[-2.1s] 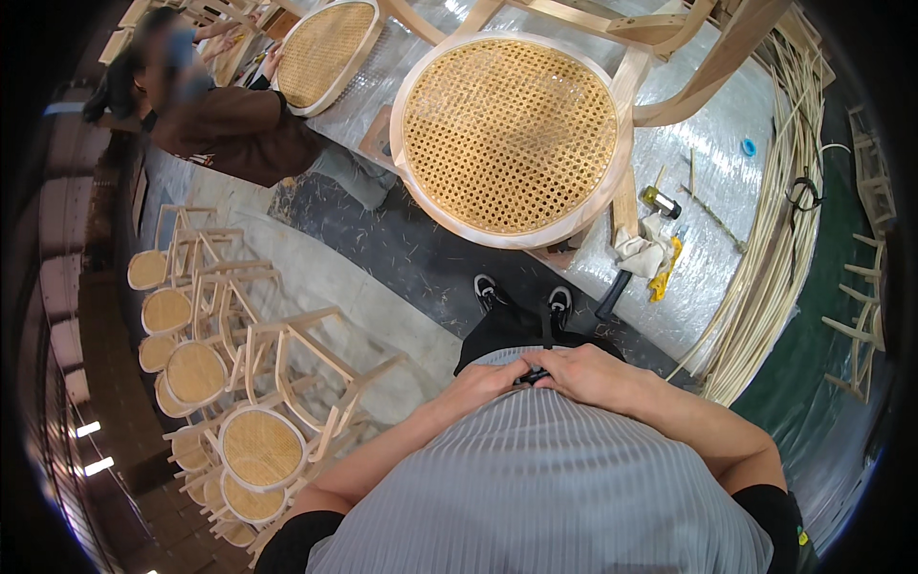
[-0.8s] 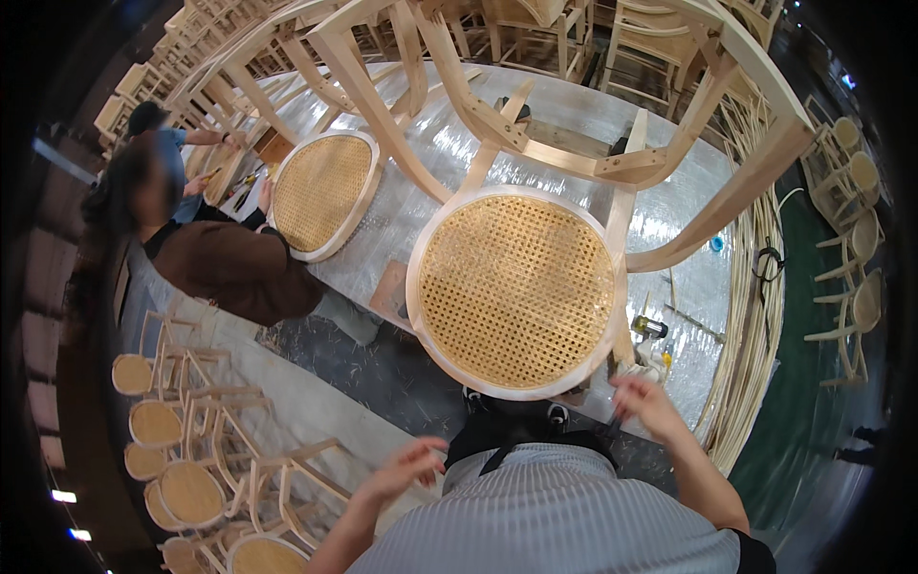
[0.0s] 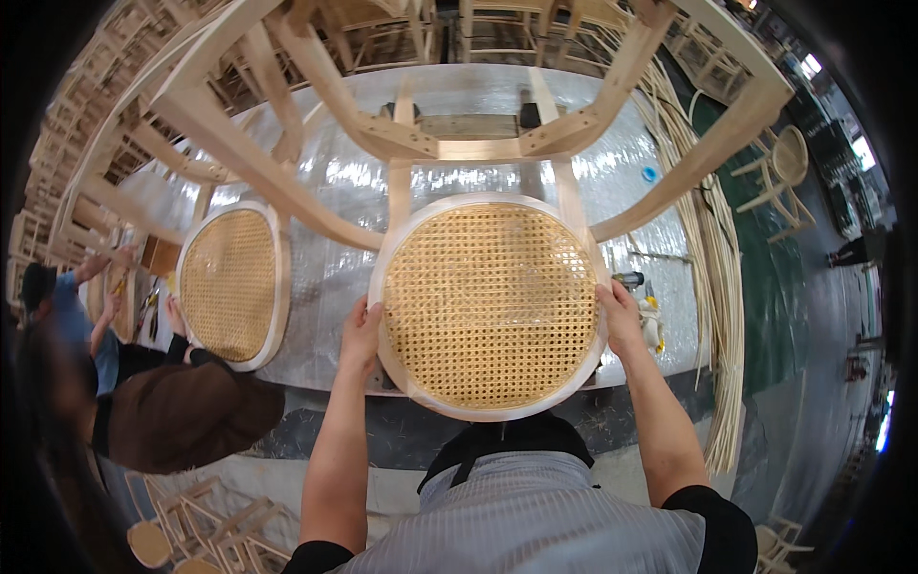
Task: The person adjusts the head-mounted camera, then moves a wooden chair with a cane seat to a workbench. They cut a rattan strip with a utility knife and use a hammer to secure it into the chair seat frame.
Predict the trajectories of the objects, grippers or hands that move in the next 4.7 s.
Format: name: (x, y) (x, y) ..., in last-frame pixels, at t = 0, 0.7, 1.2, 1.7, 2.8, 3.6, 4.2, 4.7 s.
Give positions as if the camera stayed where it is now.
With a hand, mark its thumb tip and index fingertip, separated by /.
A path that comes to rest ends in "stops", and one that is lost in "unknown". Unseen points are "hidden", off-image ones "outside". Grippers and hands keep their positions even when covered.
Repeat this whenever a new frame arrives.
wooden armchair with round cane back: (489, 301) (490, 304) (491, 304) (489, 322) (494, 331) (493, 310) (490, 300) (498, 299)
left hand: (379, 301)/(384, 292) (368, 329)/(357, 314) (450, 404)/(452, 396) (444, 416)/(446, 398) (431, 419)/(443, 407) (431, 409)/(437, 394) (444, 394)/(446, 383) (456, 402)/(454, 395)
right hand: (598, 285)/(592, 278) (594, 319)/(605, 288) (592, 345)/(605, 313) (629, 332)/(628, 304) (645, 330)/(636, 308) (618, 296)/(623, 273) (601, 293)/(611, 286) (633, 291)/(625, 283)

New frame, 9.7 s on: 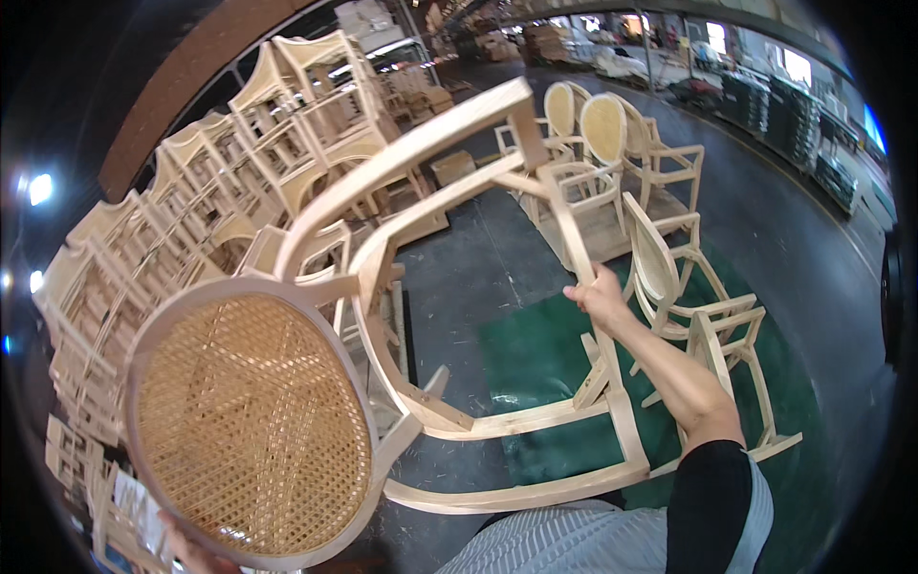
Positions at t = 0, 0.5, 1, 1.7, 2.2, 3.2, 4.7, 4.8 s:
wooden armchair with round cane back: (251, 423) (389, 300) (445, 299) (462, 278) hidden hidden hidden hidden
left hand: (161, 519)/(170, 489) (302, 306)/(309, 310) (396, 280)/(401, 288) (482, 338)/(467, 336) outside unknown
right hand: (567, 287)/(574, 267) (577, 297)/(589, 291) (599, 312)/(606, 315) (550, 332)/(553, 335) (462, 429)/(463, 427) outside unknown

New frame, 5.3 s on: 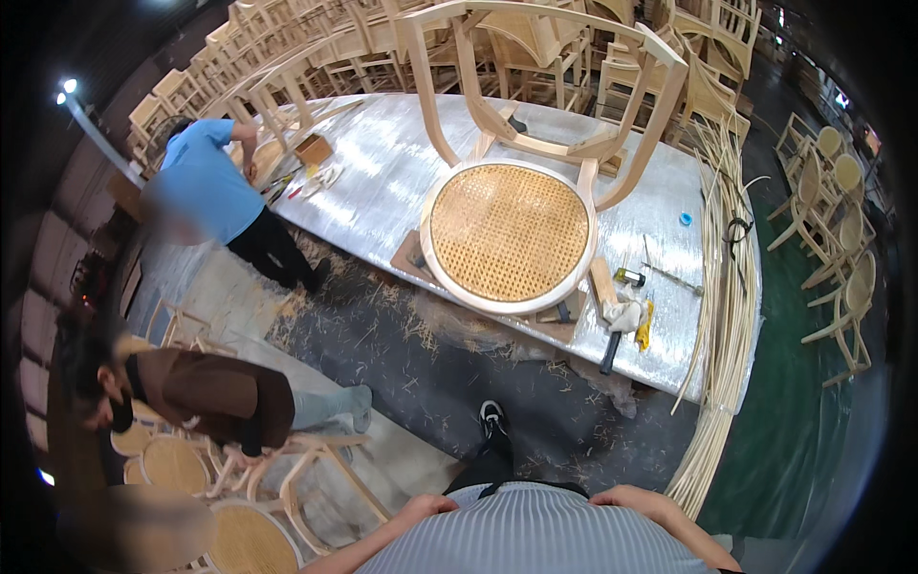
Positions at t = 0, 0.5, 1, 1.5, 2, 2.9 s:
wooden armchair with round cane back: (508, 232) (508, 232) (508, 232) (507, 214) (506, 209) (522, 213)
left hand: (452, 518)/(458, 513) (458, 418)/(464, 414) (408, 214)/(412, 221) (423, 209)/(433, 221) stops
right hand: (593, 522)/(582, 512) (597, 462)/(585, 458) (637, 194)/(660, 182) (633, 116)/(640, 124) (648, 128)/(653, 134) (642, 145)/(649, 150)

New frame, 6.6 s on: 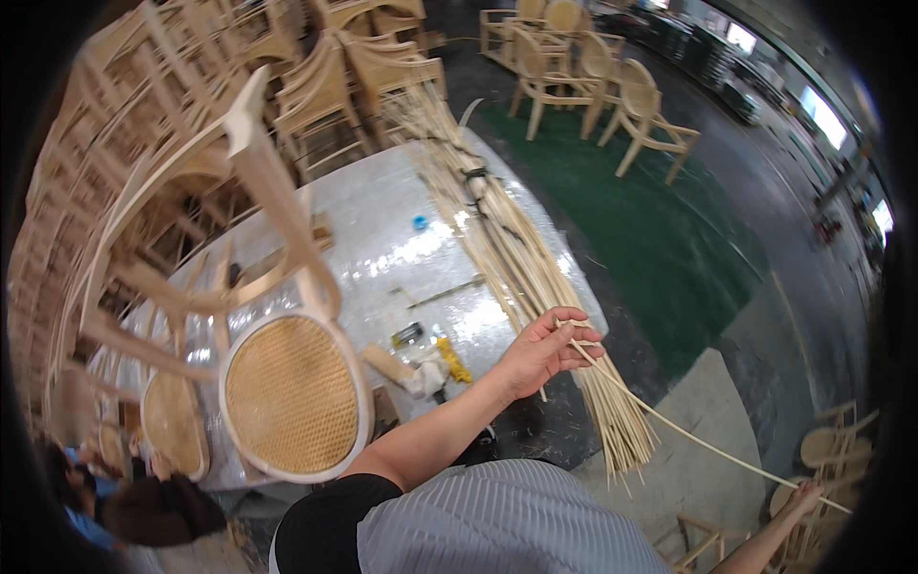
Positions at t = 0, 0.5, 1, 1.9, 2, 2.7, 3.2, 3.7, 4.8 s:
long thin rattan strip: (696, 441) (623, 402) (501, 525) outside outside outside (332, 548) (341, 499) (310, 520)
left hand: (563, 328)/(577, 317) (426, 406)/(427, 396) (354, 486)/(356, 463) unknown

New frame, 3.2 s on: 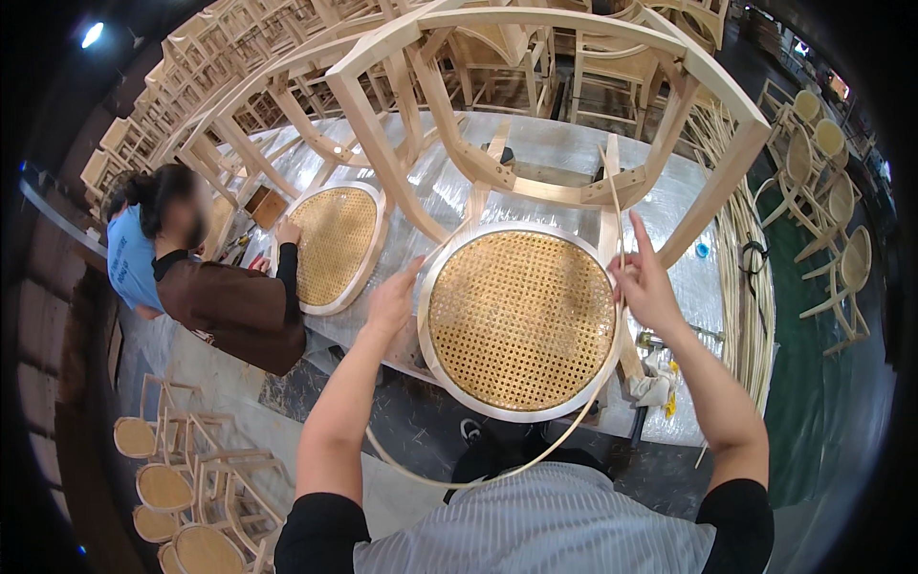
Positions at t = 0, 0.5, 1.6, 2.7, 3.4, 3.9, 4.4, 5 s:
long thin rattan strip: (466, 485) (500, 435) (490, 456) (463, 568) (446, 562) (550, 513) (635, 459) (642, 461)
crumpled white cloth: (651, 390) (651, 390) (651, 390) (651, 390) (651, 390) (651, 390) (697, 358) (712, 354)
black-handled mallet: (644, 402) (644, 402) (644, 402) (644, 402) (644, 402) (644, 402) (644, 402) (665, 389)
left hand: (412, 281)/(421, 254) (438, 264)/(453, 245) (375, 306)/(381, 314) (367, 438)/(398, 437) (398, 444)/(419, 442) (498, 439)/(506, 429) (564, 403)/(567, 381) (600, 408)/(605, 403)
right hand: (620, 281)/(618, 237) (606, 270)/(589, 242) (645, 323)/(643, 314) (596, 462)/(592, 463) (368, 462)/(363, 453) (595, 414)/(599, 400) (706, 367)/(711, 356) (661, 351)/(662, 353)

